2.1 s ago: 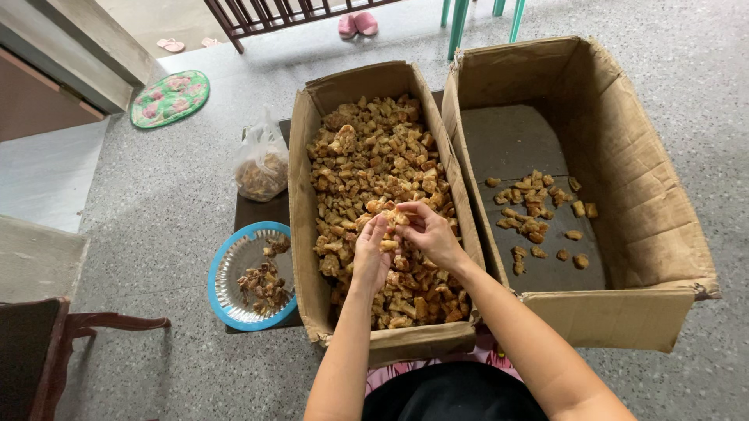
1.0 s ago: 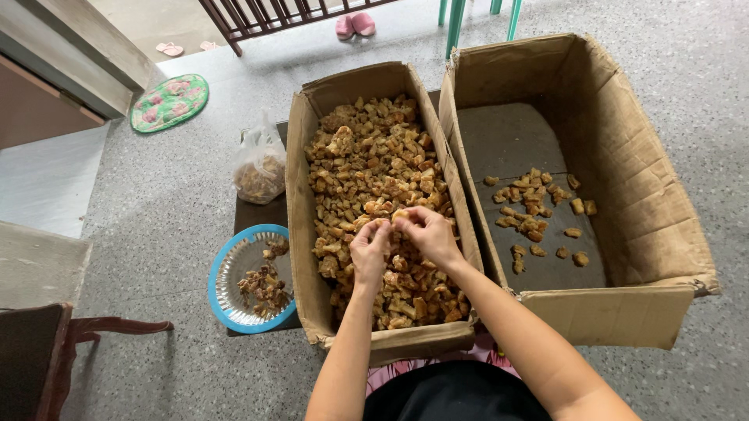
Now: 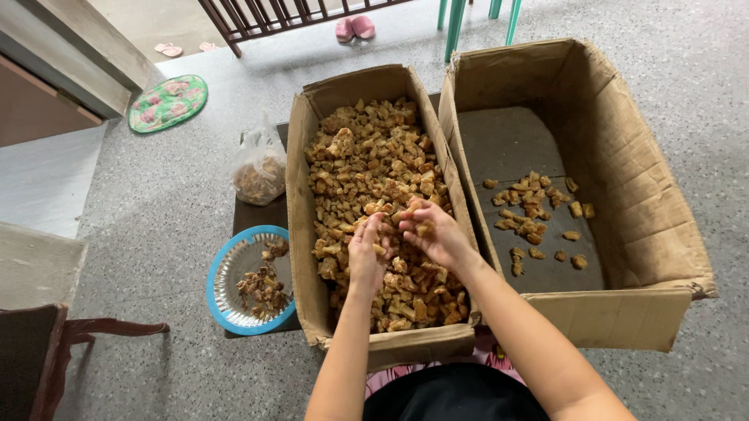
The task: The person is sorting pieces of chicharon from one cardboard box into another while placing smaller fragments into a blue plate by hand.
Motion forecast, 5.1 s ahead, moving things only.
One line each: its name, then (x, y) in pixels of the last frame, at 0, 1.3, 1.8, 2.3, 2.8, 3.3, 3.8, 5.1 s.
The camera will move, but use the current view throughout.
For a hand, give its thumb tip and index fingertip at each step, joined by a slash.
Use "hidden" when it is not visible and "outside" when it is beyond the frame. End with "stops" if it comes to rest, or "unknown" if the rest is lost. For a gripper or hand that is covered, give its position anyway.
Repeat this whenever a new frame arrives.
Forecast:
handful of golden chicharon pieces: (413, 218) (425, 220) (402, 215) (412, 219) (412, 221) (544, 199) hidden hidden
handful of golden chicharon pieces: hidden hidden hidden hidden hidden hidden (374, 208) (398, 217)
left hand: (376, 219)/(383, 213) (407, 208)/(410, 213) (386, 208)/(395, 210) (391, 212)/(402, 211) (385, 217)/(397, 214) (346, 213)/(339, 202) (373, 215)/(367, 202) (403, 226)/(395, 209)
right hand: (416, 209)/(409, 207) (434, 203)/(417, 203) (415, 207)/(405, 211) (406, 219)/(402, 219) (403, 220)/(401, 222) (536, 192)/(537, 184) (440, 202)/(437, 192) (408, 217)/(405, 217)

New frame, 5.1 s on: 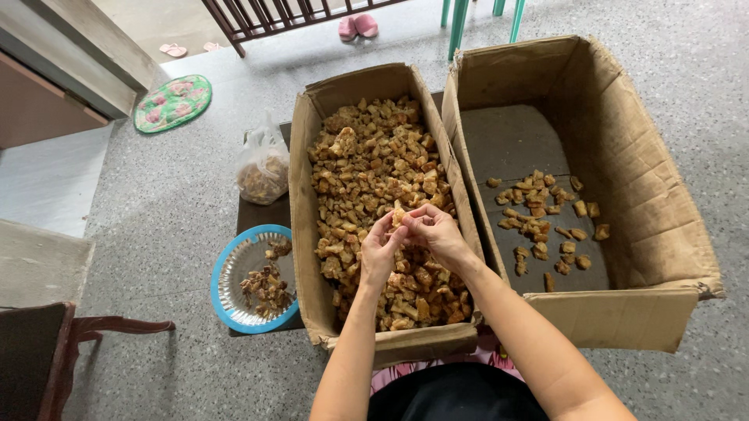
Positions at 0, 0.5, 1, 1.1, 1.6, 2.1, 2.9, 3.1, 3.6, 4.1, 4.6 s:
handful of golden chicharon pieces: (399, 218) (401, 217) (404, 220) (402, 221) (405, 217) (400, 228) (421, 230) (417, 228) (404, 229) (432, 226) (474, 205)
left hand: (404, 227)/(396, 210) (378, 219)/(396, 215) (392, 226)/(401, 218) (390, 225)/(399, 216) (378, 228)/(391, 215) (393, 226)/(399, 225) (411, 229)/(421, 211) (401, 224)/(404, 214) (393, 225)/(396, 219) (425, 213)/(431, 206) (375, 229)/(381, 217)
right hand: (409, 218)/(407, 217) (415, 211)/(408, 216) (421, 213)/(407, 215) (418, 212)/(405, 214) (426, 209)/(406, 209) (401, 229)/(401, 229) (438, 197)/(419, 210) (425, 202)/(411, 214) (402, 234)/(397, 224) (441, 198)/(422, 208) (479, 189)/(470, 192)

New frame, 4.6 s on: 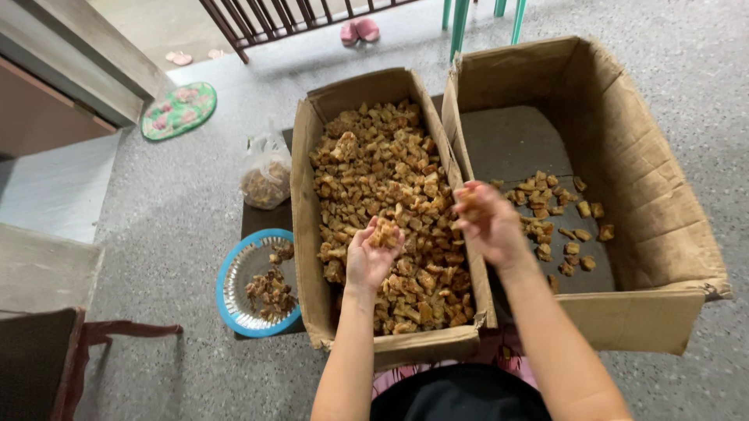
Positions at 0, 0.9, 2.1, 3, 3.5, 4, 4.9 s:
clump of golden chicharon pieces: (384, 235) (395, 229) (395, 227) (399, 229) (410, 243) (399, 225) (404, 227)
left hand: (374, 230)/(380, 218) (383, 225)/(386, 215) (383, 222)/(391, 208) (384, 220)/(392, 223) (405, 226)/(397, 225) (381, 221)/(393, 224) (385, 221)/(398, 224)
right hand: (476, 189)/(467, 192) (412, 216)/(402, 220) (401, 229)/(395, 222) (398, 228)/(395, 230) (405, 227)/(396, 236) (414, 213)/(402, 209) (415, 213)/(410, 207)

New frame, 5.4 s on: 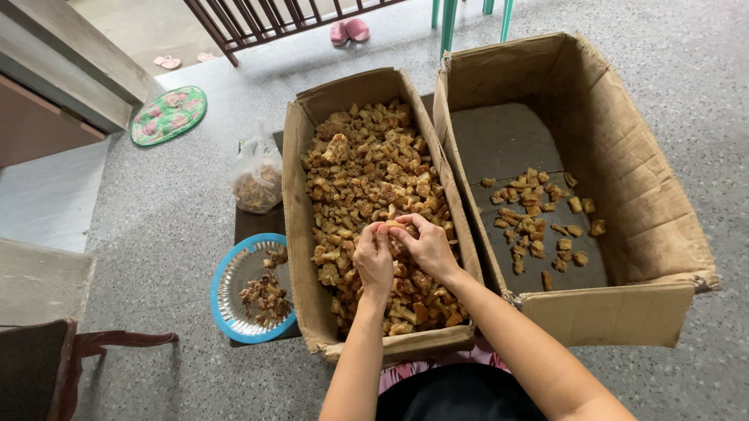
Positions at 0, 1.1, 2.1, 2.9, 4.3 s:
clump of golden chicharon pieces: (392, 227) (416, 224) (513, 232) hidden hidden
large handful of golden chicharon pieces: hidden hidden hidden (394, 238) (438, 230)
left hand: (382, 224)/(383, 224) (398, 214)/(409, 206) (425, 247)/(400, 205) (379, 218)/(390, 203) (272, 234)/(277, 229)
right hand: (393, 230)/(398, 221) (434, 201)/(415, 204) (522, 195)/(532, 183) (414, 213)/(390, 225) (451, 205)/(430, 208)

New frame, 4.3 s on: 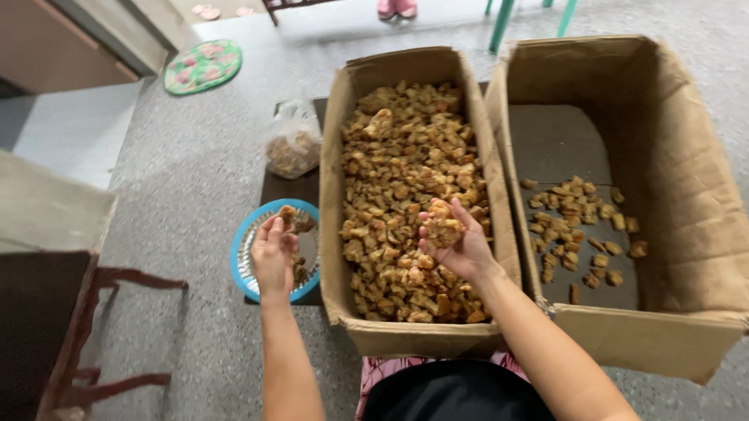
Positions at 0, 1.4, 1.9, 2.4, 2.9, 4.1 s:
large handful of golden chicharon pieces: (442, 225) (414, 229) (422, 224) (403, 222) (393, 227) (394, 221)
left hand: (276, 224)/(281, 219) (391, 215)/(397, 204) (416, 234)/(409, 222) (369, 221)/(390, 213) (375, 221)/(391, 218) (382, 220)/(381, 214)
right hand: (457, 200)/(436, 201) (425, 204)/(411, 204) (448, 193)/(409, 197) (449, 193)/(419, 195) (406, 214)/(392, 222) (397, 221)/(403, 223)

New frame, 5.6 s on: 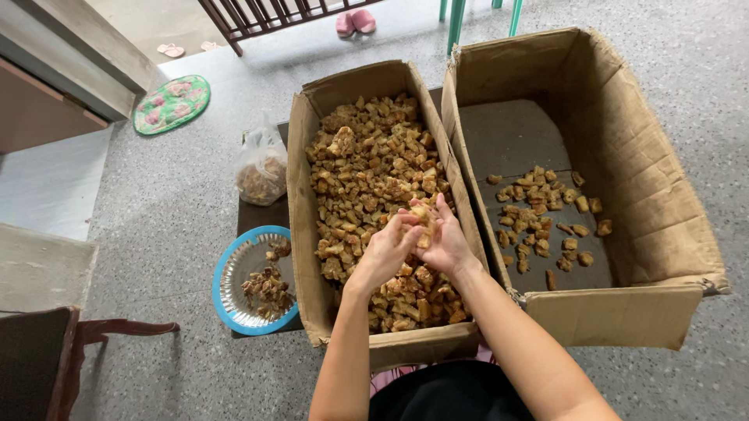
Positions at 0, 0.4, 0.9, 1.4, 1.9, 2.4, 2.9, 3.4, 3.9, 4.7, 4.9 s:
large handful of golden chicharon pieces: (421, 223) (429, 224) (471, 208) (525, 227) stops
small handful of golden chicharon pieces: hidden hidden hidden hidden (399, 222) (405, 224) (396, 230) (416, 224) (403, 231) (434, 216) (442, 210)
left hand: (419, 227)/(415, 222) (419, 208)/(427, 200) (381, 230)/(380, 224) (418, 306)/(420, 261) (380, 217)/(385, 206) (389, 226)/(394, 215) (394, 228)/(393, 228) (403, 222)/(406, 222) (379, 211)/(394, 207) (391, 218)/(392, 215) (440, 280)/(442, 257)
right hand: (442, 197)/(413, 204) (433, 201)/(407, 206) (492, 176)/(466, 186) (548, 188)/(567, 184) (423, 200)/(419, 194) (417, 213)/(402, 214) (402, 221)/(391, 220) (428, 208)/(412, 215) (425, 201)/(406, 215) (442, 191)/(427, 199) (459, 187)/(439, 187)

